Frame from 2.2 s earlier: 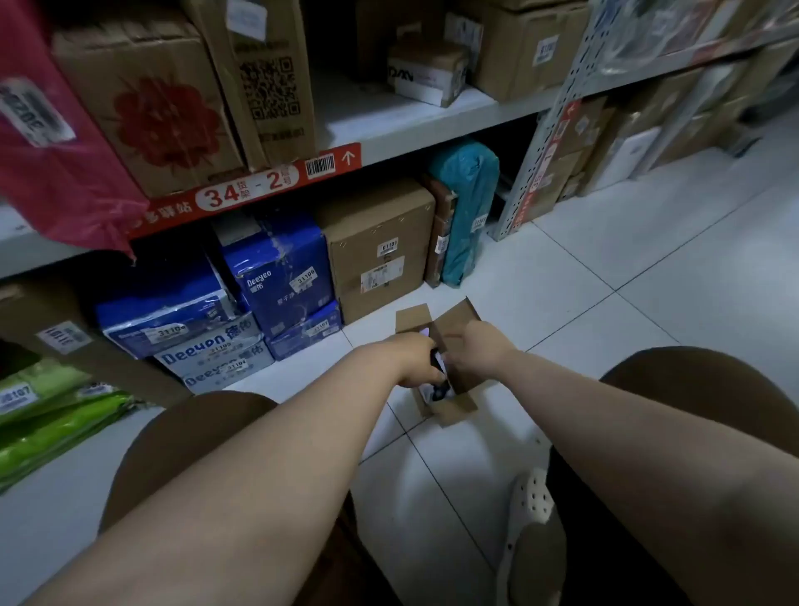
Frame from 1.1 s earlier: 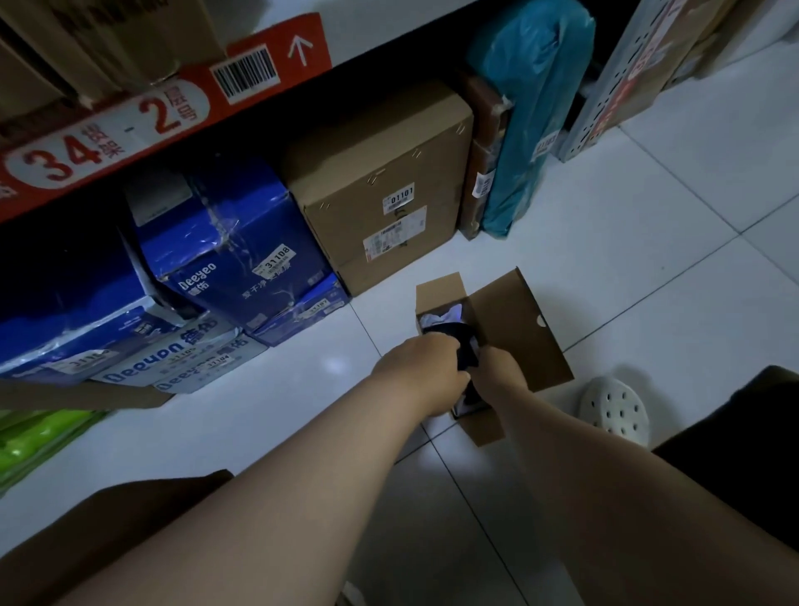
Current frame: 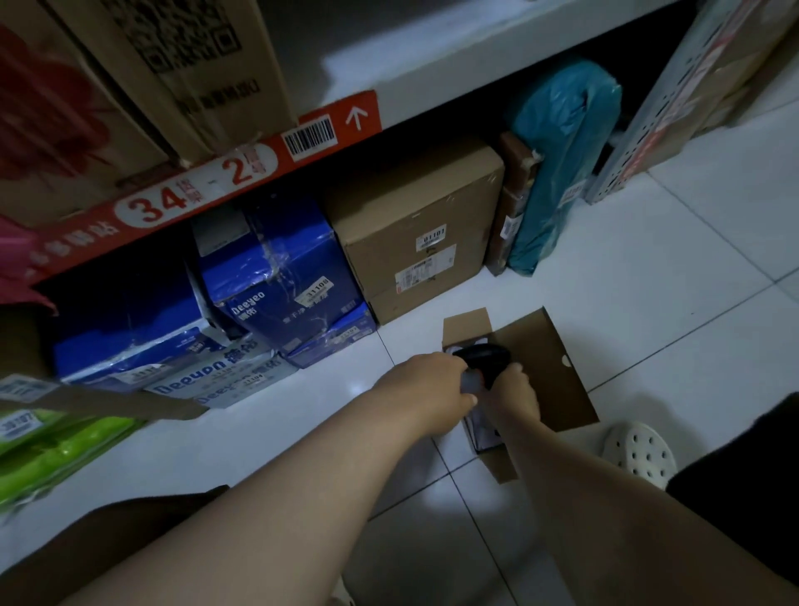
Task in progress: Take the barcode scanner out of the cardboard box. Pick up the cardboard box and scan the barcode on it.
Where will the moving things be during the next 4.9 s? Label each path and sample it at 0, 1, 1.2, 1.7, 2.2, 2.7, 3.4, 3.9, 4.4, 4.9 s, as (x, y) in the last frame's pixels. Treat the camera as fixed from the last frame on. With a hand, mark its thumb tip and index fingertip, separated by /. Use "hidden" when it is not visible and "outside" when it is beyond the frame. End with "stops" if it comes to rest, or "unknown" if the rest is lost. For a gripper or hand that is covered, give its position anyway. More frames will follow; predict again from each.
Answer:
black handheld barcode scanner: (481, 370) (450, 184) (399, 111) (338, 0) outside outside (382, 47) outside outside hidden
long cardboard box with QR code: (187, 62) (187, 62) (187, 62) outside outside outside outside outside outside outside
left hand: (473, 390)/(461, 374) (407, 288)/(391, 242) (321, 202)/(312, 160) (143, 66)/(63, 5) (205, 63)/outside (393, 68)/outside (61, 33)/(87, 61) unknown
right hand: (482, 379)/(508, 375) (429, 245)/(450, 205) (355, 183)/(386, 163) (278, 78)/(276, 19) (270, 56)/outside (447, 45)/outside (314, 164)/(313, 78) unknown

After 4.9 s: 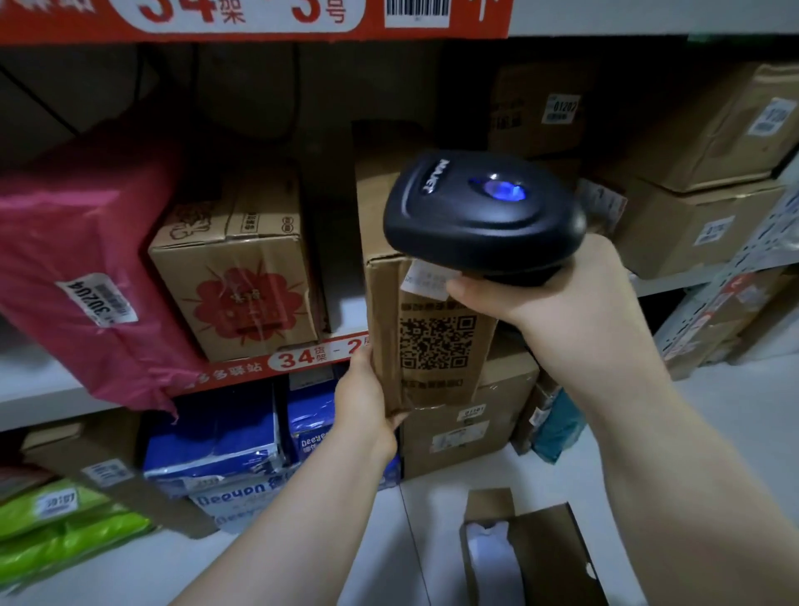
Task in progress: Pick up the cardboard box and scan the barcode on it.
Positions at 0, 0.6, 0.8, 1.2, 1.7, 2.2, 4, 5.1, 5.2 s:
black handheld barcode scanner: (487, 225) (646, 259) (643, 258) (610, 305) (606, 323) hidden outside (463, 574) (441, 573)
long cardboard box with QR code: (418, 281) (481, 255) (483, 256) (461, 276) (461, 280) (485, 343) outside outside outside
left hand: (375, 340)/(400, 348) (410, 322)/(448, 341) (429, 310)/(452, 324) (431, 306)/(410, 296) (430, 307)/(398, 308) (475, 401)/(423, 360) outside outside/(352, 557) outside/(327, 554)
right hand: (445, 281)/(463, 245) (581, 282)/(605, 235) (581, 277)/(607, 231) (565, 302)/(572, 279) (568, 317)/(568, 298) unknown

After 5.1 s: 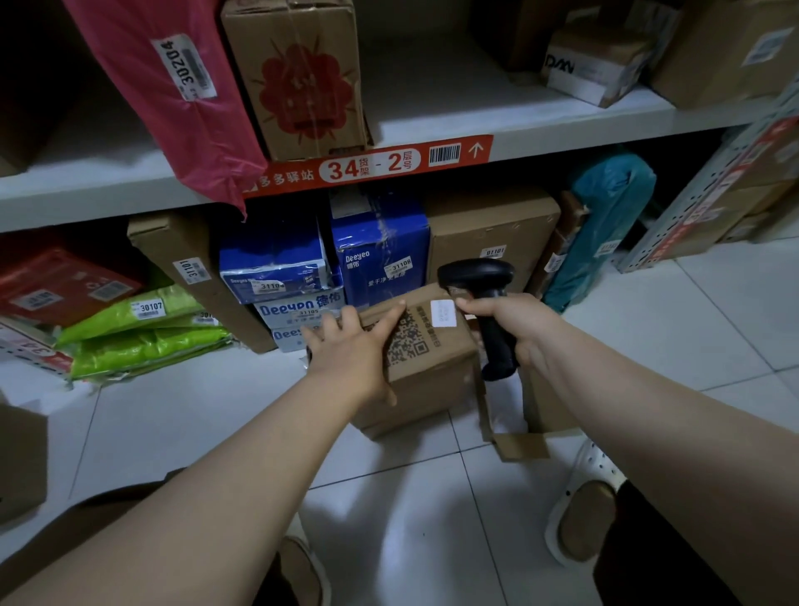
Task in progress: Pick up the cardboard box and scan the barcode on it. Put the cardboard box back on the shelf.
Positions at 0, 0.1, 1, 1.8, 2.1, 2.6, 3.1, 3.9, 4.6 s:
black handheld barcode scanner: (484, 304) (467, 303) (458, 418) (455, 403) (464, 412) (467, 423) (468, 380) (464, 275) (490, 266)
long cardboard box with QR code: (409, 360) (391, 357) (328, 367) (353, 398) (358, 395) (352, 390) (385, 370) (389, 323) (405, 330)
left hand: (394, 399)/(398, 297) (366, 393)/(380, 294) (296, 361)/(263, 337) (290, 413)/(288, 420) (344, 402)/(335, 400) (437, 352)/(428, 336) (431, 310)/(418, 320) (335, 283)/(311, 308) (392, 357)/(359, 267)
right hand: (454, 307)/(459, 308) (435, 303)/(437, 303) (435, 415)/(442, 422) (442, 416)/(449, 420) (452, 418)/(454, 424) (447, 407)/(452, 430) (447, 370)/(452, 379) (435, 279)/(449, 281) (450, 273)/(456, 282)

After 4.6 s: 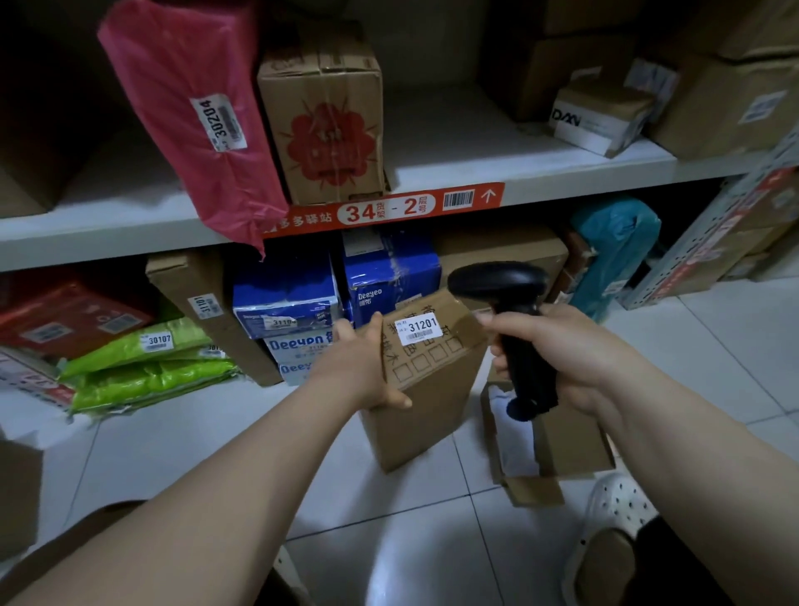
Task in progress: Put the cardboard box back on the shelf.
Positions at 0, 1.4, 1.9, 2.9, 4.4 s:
black handheld barcode scanner: (514, 319) (523, 339) (520, 342) (504, 361) (481, 457)
long cardboard box with QR code: (422, 375) (433, 377) (432, 378) (392, 366) (444, 312)
left hand: (410, 403)/(376, 310) (435, 405)/(381, 315) (435, 406)/(381, 315) (381, 392)/(327, 318) (442, 250)/(403, 174)
right hand: (475, 326)/(479, 333) (488, 345)/(507, 356) (486, 348)/(500, 357) (483, 375)/(488, 368) (462, 440)/(461, 443)

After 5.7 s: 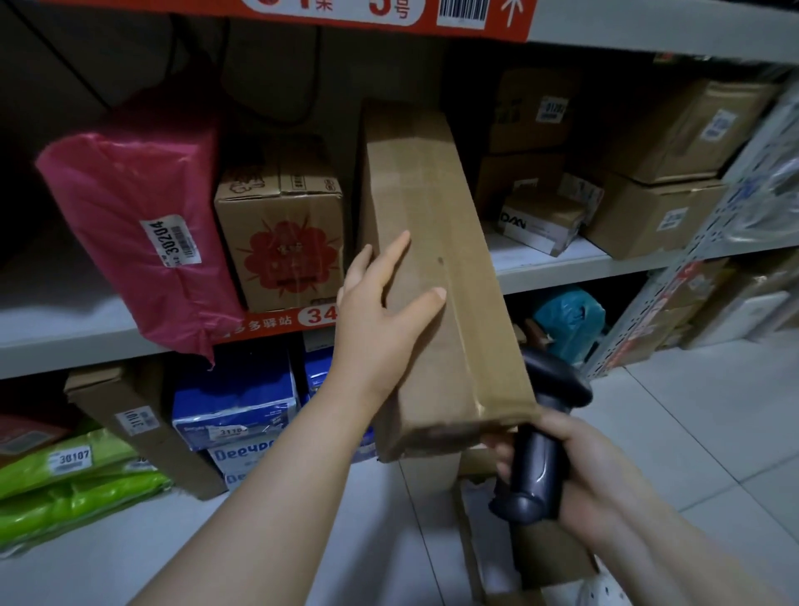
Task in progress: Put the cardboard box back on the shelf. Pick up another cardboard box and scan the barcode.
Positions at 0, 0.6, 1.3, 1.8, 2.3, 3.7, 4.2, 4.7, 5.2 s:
black handheld barcode scanner: (543, 425) (522, 290) (471, 267) (363, 272) (366, 268) (434, 265) (486, 331) (498, 481) (459, 572)
long cardboard box with QR code: (437, 281) (427, 227) (414, 190) stops
cardboard box with red flower print: (285, 231) (285, 231) (285, 231) (288, 220) (306, 225) (336, 272) (358, 309) (377, 459) (381, 599)
left hand: (444, 285)/(408, 224) (441, 304)/(379, 232) (413, 296)/(392, 244) (282, 280)/(235, 250) (265, 267)/(247, 241) (263, 319)/(305, 322) (279, 350)/(318, 359) (311, 468)/(336, 487) (349, 541)/(336, 565)
right hand: (507, 413)/(497, 412) (496, 279)/(482, 270) (447, 264)/(447, 246) (327, 291)/(339, 266) (331, 287)/(341, 257) (402, 290)/(391, 252) (458, 357)/(431, 316) (466, 503)/(437, 478) (426, 583)/(420, 570)

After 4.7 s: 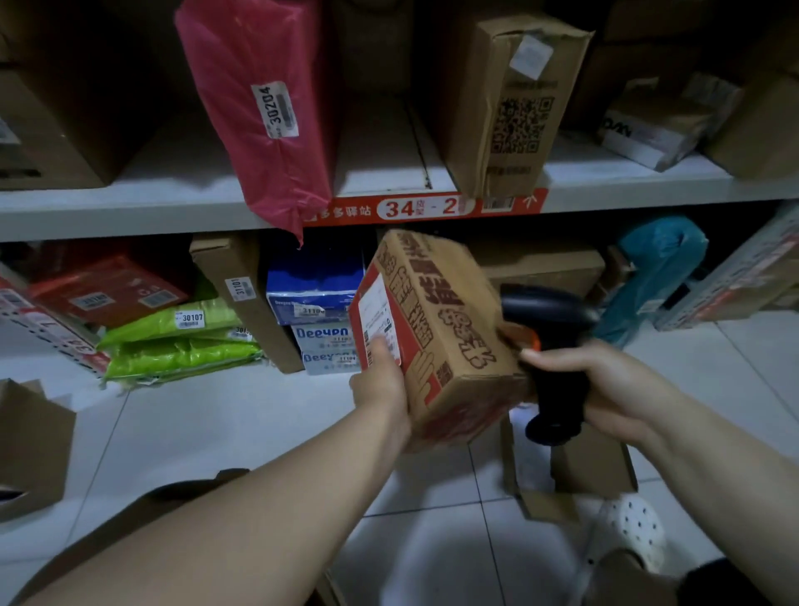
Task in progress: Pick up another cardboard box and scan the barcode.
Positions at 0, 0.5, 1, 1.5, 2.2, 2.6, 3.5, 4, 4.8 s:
black handheld barcode scanner: (556, 347) (500, 440) (452, 423) (469, 433) (481, 444) (462, 456) (499, 503) (493, 494) (462, 438)
cardboard box with red flower print: (437, 337) (427, 456) (413, 440) (413, 434) (390, 439) (373, 443) (393, 427) (407, 443) (390, 425)
left hand: (380, 329)/(398, 358) (405, 403)/(391, 427) (397, 458)/(377, 444) (455, 463)/(399, 413) (412, 462)/(352, 408) (373, 466)/(323, 416) (413, 417)/(355, 393) (412, 415)/(391, 434) (325, 389)/(331, 410)
right hand: (521, 361)/(495, 342) (470, 439)/(464, 436) (431, 427)/(432, 426) (443, 435)/(448, 438) (457, 445)/(467, 449) (437, 459)/(444, 458) (476, 495)/(480, 501) (473, 481)/(474, 487) (446, 435)/(446, 433)

